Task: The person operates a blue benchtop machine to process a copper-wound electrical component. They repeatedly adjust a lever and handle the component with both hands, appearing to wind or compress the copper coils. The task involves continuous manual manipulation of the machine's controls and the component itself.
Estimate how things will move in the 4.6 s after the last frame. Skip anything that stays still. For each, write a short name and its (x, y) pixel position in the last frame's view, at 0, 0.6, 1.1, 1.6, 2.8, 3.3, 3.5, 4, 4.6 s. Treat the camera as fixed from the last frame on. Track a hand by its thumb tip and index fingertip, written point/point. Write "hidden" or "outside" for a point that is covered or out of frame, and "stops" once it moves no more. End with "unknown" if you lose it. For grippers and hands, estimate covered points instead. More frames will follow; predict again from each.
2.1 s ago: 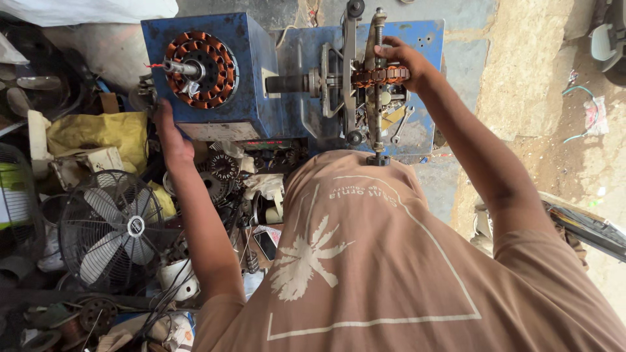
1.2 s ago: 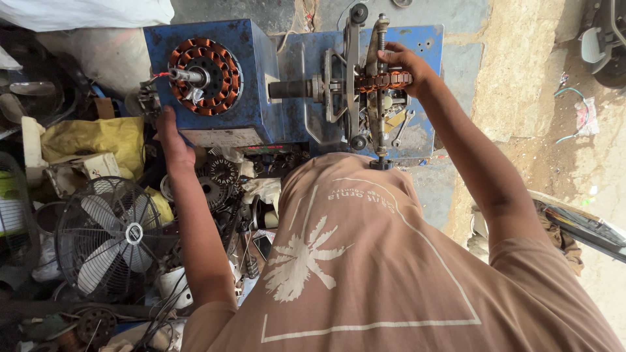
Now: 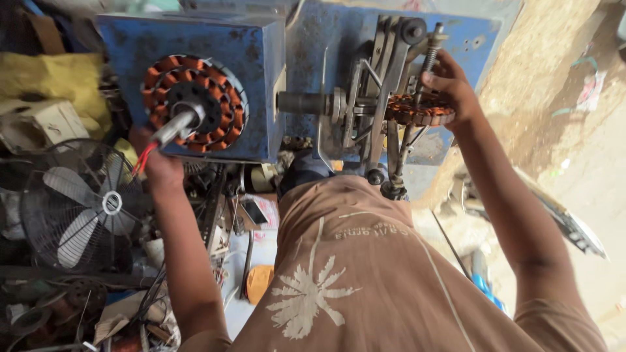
copper-wound stator with spring-loaded spindle: (419, 110) (393, 113) (385, 107) (393, 99) stops
left hand: (144, 127)/(146, 110) (156, 130)/(158, 119) (151, 123)/(155, 111) (143, 125)/(144, 109) (147, 123)/(147, 110) (156, 125)/(160, 113) (156, 125)/(162, 111) (153, 131)/(158, 114) (152, 128)/(154, 115)
right hand: (425, 75)/(424, 48) (397, 82)/(396, 65) (388, 79)/(385, 68) (397, 70)/(393, 56) stops

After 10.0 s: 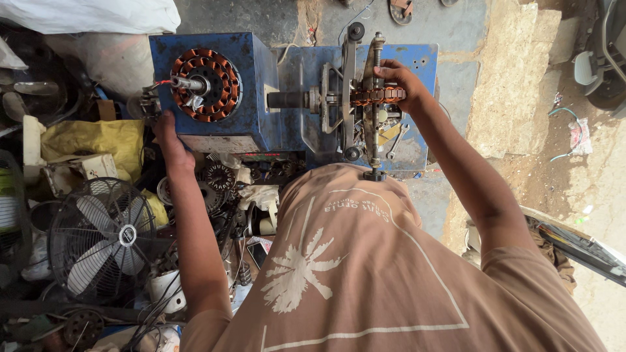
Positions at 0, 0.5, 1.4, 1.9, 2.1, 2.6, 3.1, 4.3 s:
copper-wound stator with spring-loaded spindle: (379, 95) (379, 95) (378, 94) (379, 92) (378, 93) (378, 93) (386, 101) (404, 94)
left hand: (166, 116)/(166, 109) (167, 115)/(169, 107) (166, 112)/(167, 106) (165, 113)/(164, 108) (165, 113)/(165, 107) (164, 113)/(164, 106) (205, 132)/(190, 124) (406, 69)/(396, 72)
right hand: (377, 67)/(375, 63) (377, 68)/(375, 65) (377, 66)/(375, 63) (377, 65)/(374, 61) (377, 65)/(374, 62) (376, 64)/(374, 61) (383, 104)/(409, 81) (402, 100)/(420, 78)

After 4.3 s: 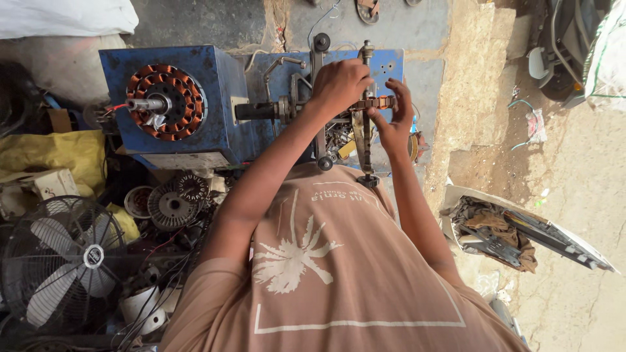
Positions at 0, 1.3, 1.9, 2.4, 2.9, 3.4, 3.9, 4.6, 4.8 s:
copper-wound stator with spring-loaded spindle: (371, 103) (371, 103) (366, 99) (360, 93) (344, 105) (345, 103) (359, 97) stops
left hand: (372, 77)/(362, 80) (357, 85)/(351, 84) (350, 53)/(341, 64) (344, 46)/(342, 56) (343, 48)/(346, 49) (347, 53)/(354, 38) (81, 147)/(44, 137) (115, 120)/(120, 108) (123, 148)/(115, 149)
right hand: (369, 109)/(386, 85) (362, 125)/(367, 112) (394, 99)/(391, 93) (366, 94)/(376, 85) (350, 105)/(344, 99) (347, 102)/(342, 98) (406, 47)/(388, 55) (373, 58)/(362, 69) (370, 56)/(361, 68)

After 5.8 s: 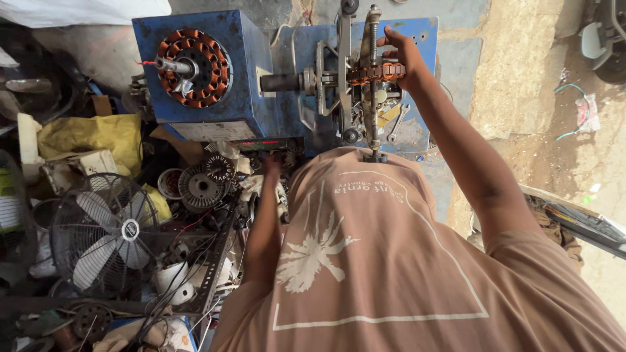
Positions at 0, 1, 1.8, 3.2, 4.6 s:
left hand: (283, 144)/(282, 152) (153, 96)/(153, 91) (153, 95)/(163, 89) stops

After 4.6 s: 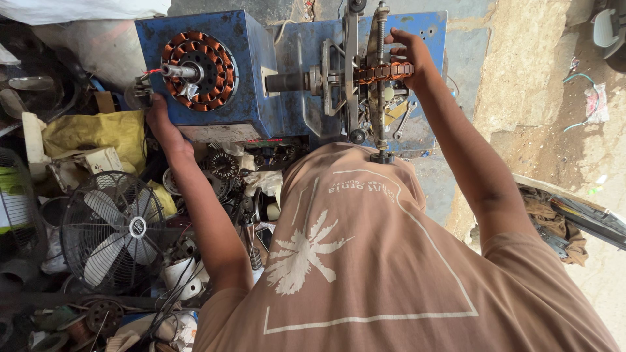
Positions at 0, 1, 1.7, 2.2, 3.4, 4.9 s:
copper-wound stator with spring-loaded spindle: (384, 72) (387, 78) (420, 112) (395, 99) (381, 73) (372, 68)
left hand: (154, 97)/(166, 88) (152, 102)/(159, 94) (101, 145)/(115, 120) (147, 121)/(152, 110) (152, 96)/(161, 89) (150, 96)/(153, 90)
right hand: (394, 30)/(389, 44) (397, 34)/(393, 44) (448, 48)/(442, 41) (414, 52)/(409, 50) (382, 34)/(378, 37) (373, 32)/(366, 36)

